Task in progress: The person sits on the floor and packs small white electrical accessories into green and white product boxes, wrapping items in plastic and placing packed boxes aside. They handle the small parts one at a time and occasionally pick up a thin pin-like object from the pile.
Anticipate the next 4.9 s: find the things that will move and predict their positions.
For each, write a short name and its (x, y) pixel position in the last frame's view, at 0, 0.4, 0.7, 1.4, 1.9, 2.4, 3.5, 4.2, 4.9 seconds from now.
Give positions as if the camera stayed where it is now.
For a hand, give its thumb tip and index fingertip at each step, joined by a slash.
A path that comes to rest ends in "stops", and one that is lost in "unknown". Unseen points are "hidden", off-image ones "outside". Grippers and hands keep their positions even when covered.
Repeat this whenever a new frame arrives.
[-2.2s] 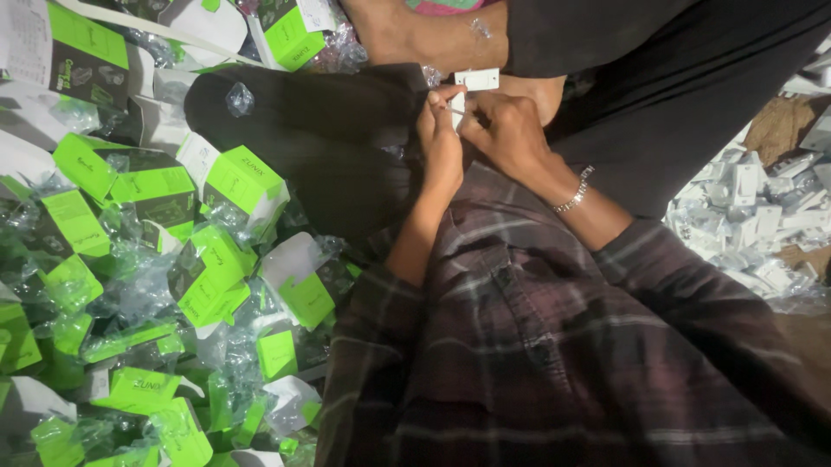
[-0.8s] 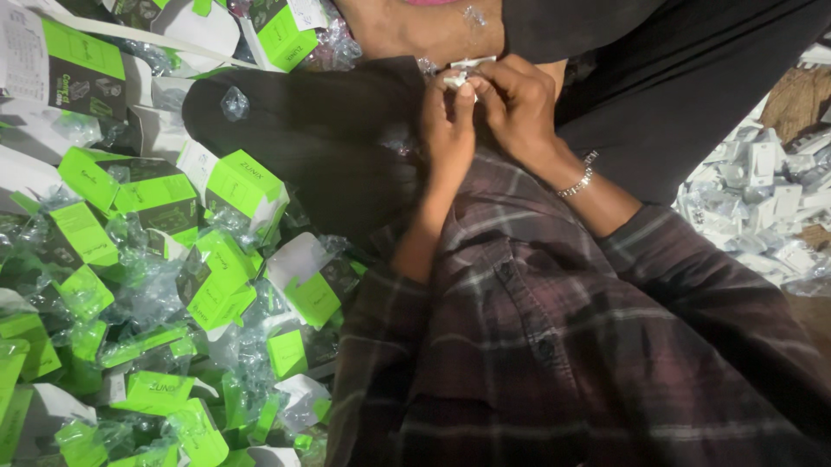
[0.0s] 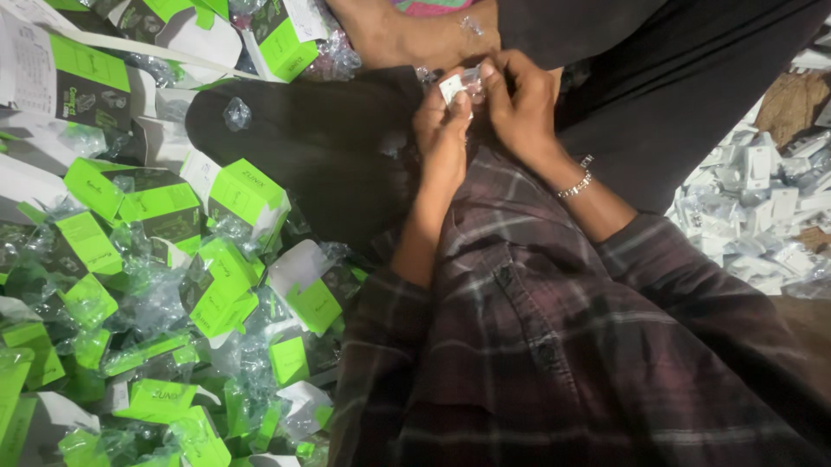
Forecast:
small white switch module: (454, 88) (492, 108) (445, 88) (449, 89) (449, 87) (456, 104) (490, 117) (494, 116) (496, 109)
clear plastic wrapper: (473, 78) (513, 74) (477, 75) hidden hidden hidden (574, 295) (579, 305) hidden
left hand: (467, 94)/(462, 71) (494, 116)/(509, 91) (443, 85)/(453, 59) (462, 90)/(449, 70) (450, 90)/(449, 70) (453, 88)/(457, 73) (498, 103)/(499, 93) (503, 100)/(503, 92) (507, 94)/(503, 81)
right hand: (490, 66)/(490, 70) (539, 29)/(536, 46) (494, 65)/(494, 63) (465, 103)/(466, 79) (465, 110)/(465, 94) (485, 85)/(485, 89) (610, 276)/(571, 252) (593, 310)/(571, 311) unknown

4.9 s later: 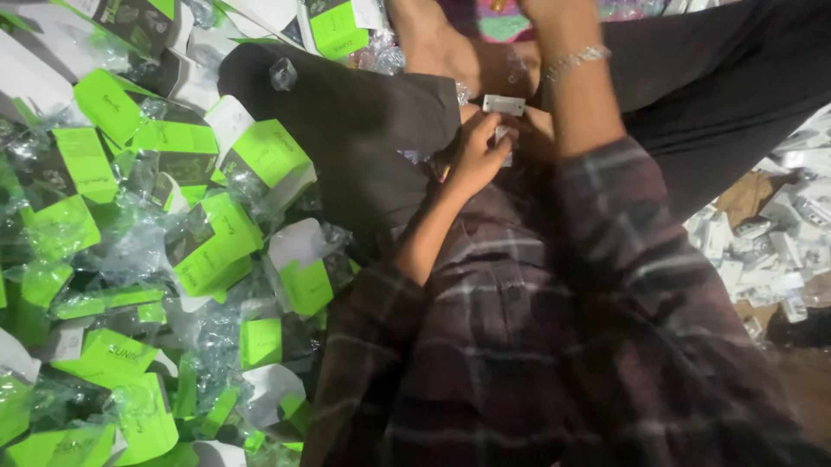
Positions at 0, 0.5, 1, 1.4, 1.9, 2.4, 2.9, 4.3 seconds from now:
small white switch module: (503, 143) (484, 106) (472, 108) (465, 109) (472, 104) (471, 101) (477, 98) hidden
left hand: (515, 131)/(514, 119) (474, 98)/(476, 78) (475, 103)/(473, 93) (469, 109)/(460, 94) (477, 113)/(465, 102) (452, 101)/(456, 95) (443, 98)/(449, 101) (393, 118)/(393, 110)

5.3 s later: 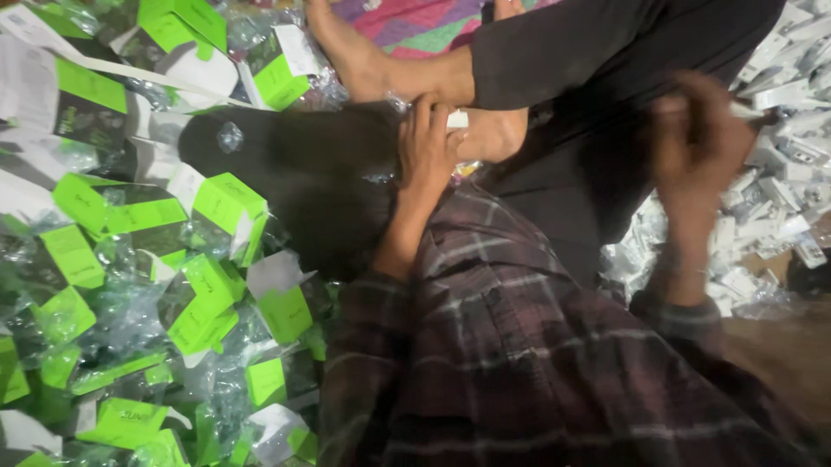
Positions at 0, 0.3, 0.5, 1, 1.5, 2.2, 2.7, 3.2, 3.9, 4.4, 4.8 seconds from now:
small white switch module: (454, 119) (435, 115) (449, 111) (452, 116) (450, 125) (454, 151) (457, 134) (455, 121) (468, 124) (438, 118) (441, 109)
thin metal pin tool: hidden (462, 117) (466, 119) hidden hidden (466, 129) (480, 107) (492, 97) (510, 83) (484, 108) (464, 127)
left hand: (463, 135)/(452, 109) (445, 119)/(440, 103) (445, 111)/(448, 95) (454, 121)/(451, 102) (447, 120)/(449, 105) (455, 129)/(458, 114) (458, 135)/(461, 109) (451, 125)/(454, 109) (473, 135)/(466, 117) (435, 120)/(428, 99) (444, 120)/(442, 99)
right hand: (668, 103)/(670, 88) (473, 127)/(469, 112) (473, 128)/(472, 117) (476, 141)/(474, 132) (463, 132)/(464, 120) (469, 148)/(469, 139) (478, 117)/(478, 115) (458, 124)/(462, 108) (488, 83)/(484, 100) (450, 132)/(448, 112) (453, 133)/(455, 119)

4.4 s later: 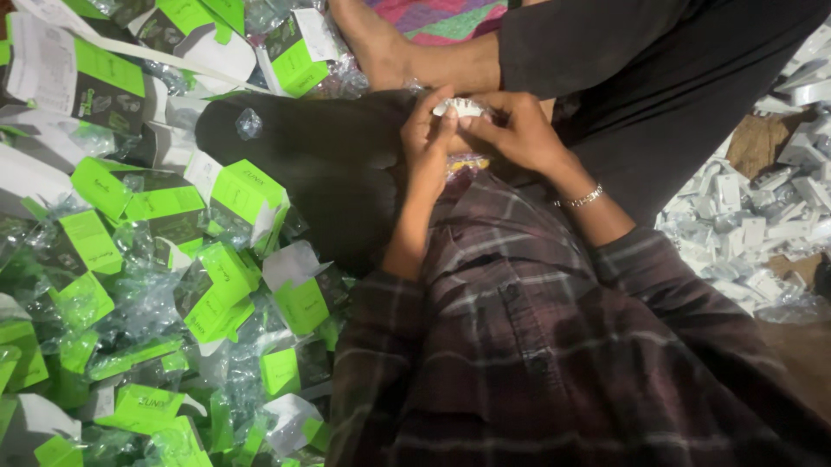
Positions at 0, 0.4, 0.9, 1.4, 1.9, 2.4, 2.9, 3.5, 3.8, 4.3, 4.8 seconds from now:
small white switch module: (458, 108) (461, 99) (455, 104) (467, 100) (467, 117) (486, 131) (487, 115) (481, 103) (459, 101) (434, 97) (445, 107)
thin metal pin tool: (504, 98) (483, 118) hidden hidden hidden hidden hidden hidden hidden hidden hidden
left hand: (453, 110)/(447, 89) (463, 110)/(460, 88) (459, 108)/(453, 79) (479, 114)/(479, 85) (464, 108)/(477, 111) (483, 110)/(481, 128) (498, 118)/(494, 104) (489, 99)/(487, 92) (457, 90)/(463, 84) (429, 90)/(438, 81) (434, 91)/(448, 80)
right hand: (469, 123)/(466, 102) (471, 124)/(474, 109) (479, 116)/(478, 108) (493, 104)/(487, 92) (482, 118)/(480, 89) (487, 113)/(487, 114) (545, 65)/(540, 83) outside (466, 92)/(461, 79) (485, 71)/(474, 82) (449, 134)/(444, 130)

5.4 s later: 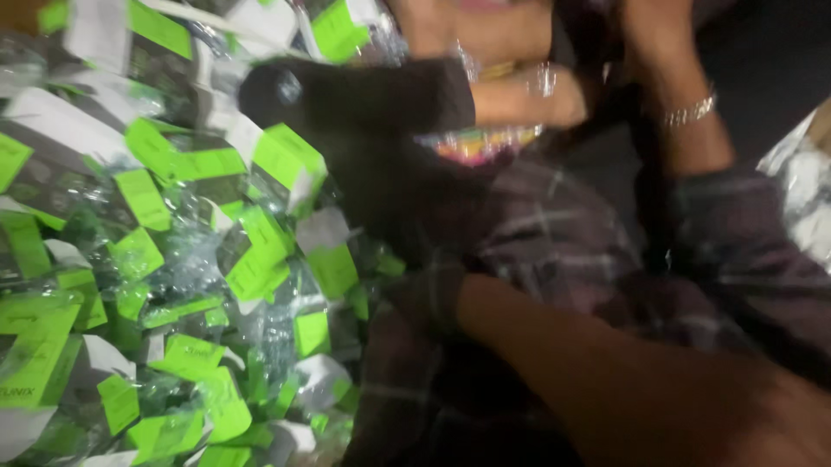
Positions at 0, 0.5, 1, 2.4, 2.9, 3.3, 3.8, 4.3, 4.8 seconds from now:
left hand: (766, 443)/(809, 428) (711, 460)/(755, 452) (692, 441)/(738, 438) (463, 94)/(464, 51) (496, 104)/(505, 102) (540, 138)/(531, 135) (462, 46)/(475, 34) (407, 11)/(399, 5) (380, 27)/(383, 17)
right hand: (524, 57)/(527, 58) (379, 341)/(376, 324) (373, 347)/(361, 321) (498, 44)/outside outside outside (527, 64)/(524, 39) (612, 28)/(616, 17) (547, 86)/(544, 66)

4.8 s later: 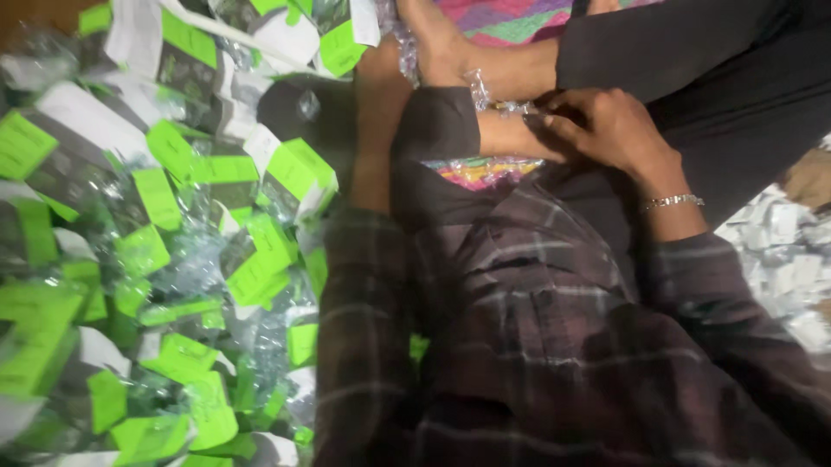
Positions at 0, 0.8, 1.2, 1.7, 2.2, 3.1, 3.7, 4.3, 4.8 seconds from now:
small white switch module: hidden (362, 44) (373, 64) (485, 112) (491, 111) (500, 119) (502, 102) (497, 105) (483, 104)
thin metal pin tool: hidden hidden (538, 118) (500, 114) (509, 128) (513, 122) (522, 112) (525, 81) (517, 84)
left hand: (395, 55)/(399, 46) (383, 35)/(367, 10) (356, 32)/(373, 20) (449, 79)/(483, 62) (465, 82)/(492, 65) (492, 91)/(508, 78) (508, 100)/(511, 93) (500, 92)/(504, 86) (483, 98)/(476, 68)
right hand: (549, 123)/(547, 104) (531, 134)/(543, 121) (547, 136)/(534, 111) (514, 132)/(499, 98) (515, 133)/(513, 131) (503, 132)/(520, 137) (509, 116)/(527, 123) (527, 102)/(527, 93) (525, 98)/(522, 91)

